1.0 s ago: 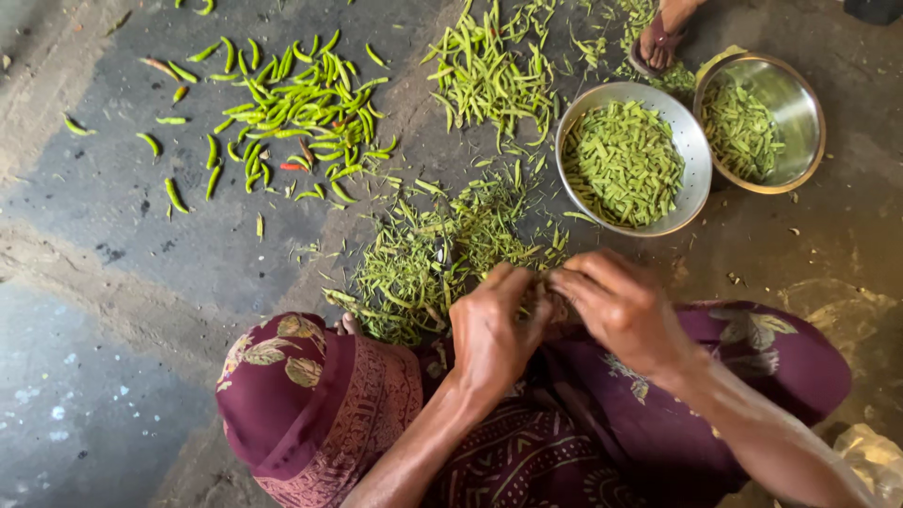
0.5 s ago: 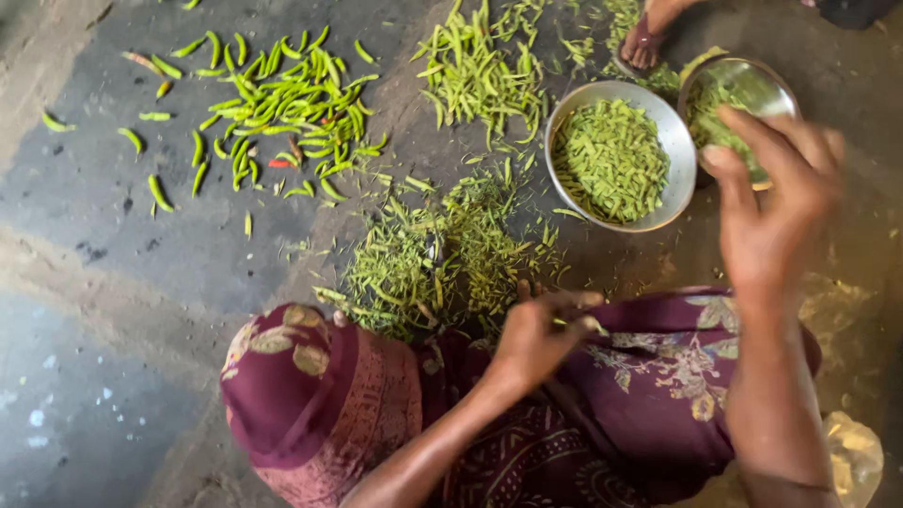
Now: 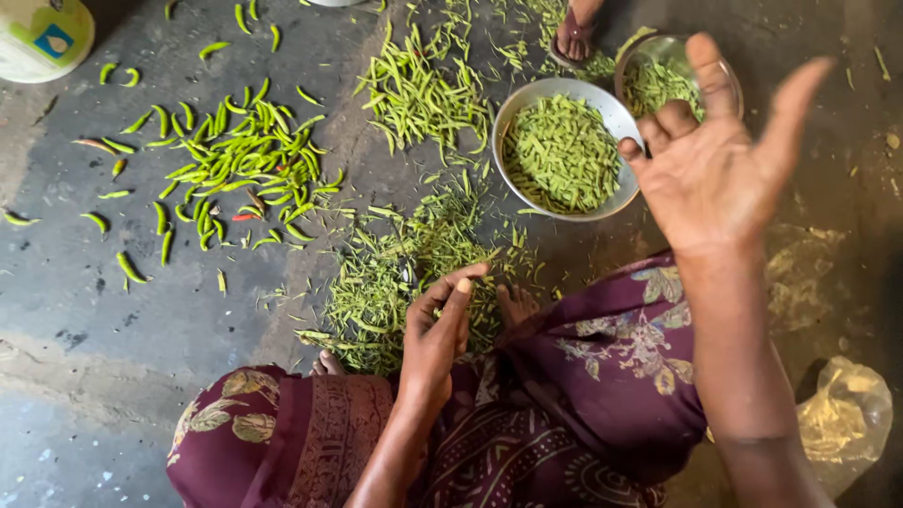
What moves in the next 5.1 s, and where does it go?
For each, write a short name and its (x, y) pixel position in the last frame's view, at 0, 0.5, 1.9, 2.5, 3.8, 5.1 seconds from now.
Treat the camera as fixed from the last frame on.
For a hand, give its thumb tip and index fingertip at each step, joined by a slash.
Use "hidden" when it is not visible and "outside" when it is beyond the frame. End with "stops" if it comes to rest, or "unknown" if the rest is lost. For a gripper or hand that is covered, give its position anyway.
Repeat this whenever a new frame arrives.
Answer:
green bean pods: (487, 318) (421, 308) (484, 276) (489, 275) (420, 260) (477, 299)
left hand: (465, 284)/(481, 269) (406, 272)/(446, 247) (473, 287)/(493, 303) (479, 294)/(484, 310) (424, 274)/(437, 270) (488, 297)/(484, 290)
right hand: (797, 106)/(708, 68) (568, 248)/(532, 230) (504, 266)/(504, 257) (728, 312)/(616, 232) (513, 290)/(487, 264) (502, 274)/(494, 272)

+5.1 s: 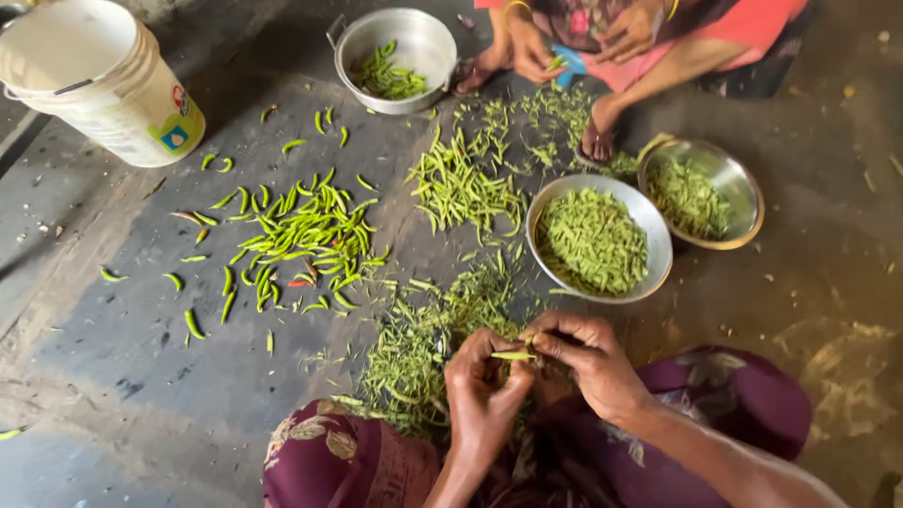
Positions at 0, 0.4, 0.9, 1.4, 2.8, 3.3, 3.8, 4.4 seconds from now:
green bean pods: (512, 354) (481, 340) hidden hidden hidden hidden hidden hidden
left hand: (522, 352)/(519, 346) (492, 342)/(508, 318) (531, 290)/(408, 258) (519, 301)/(430, 297) (490, 321)/(478, 257) (451, 356)/(445, 309) stops
right hand: (536, 332)/(528, 330) (576, 300)/(606, 231) (556, 309)/(658, 227) (560, 407)/(602, 278) (565, 269)/(600, 194) (529, 385)/(494, 340) (529, 388)/(494, 344) (537, 386)/(499, 338)

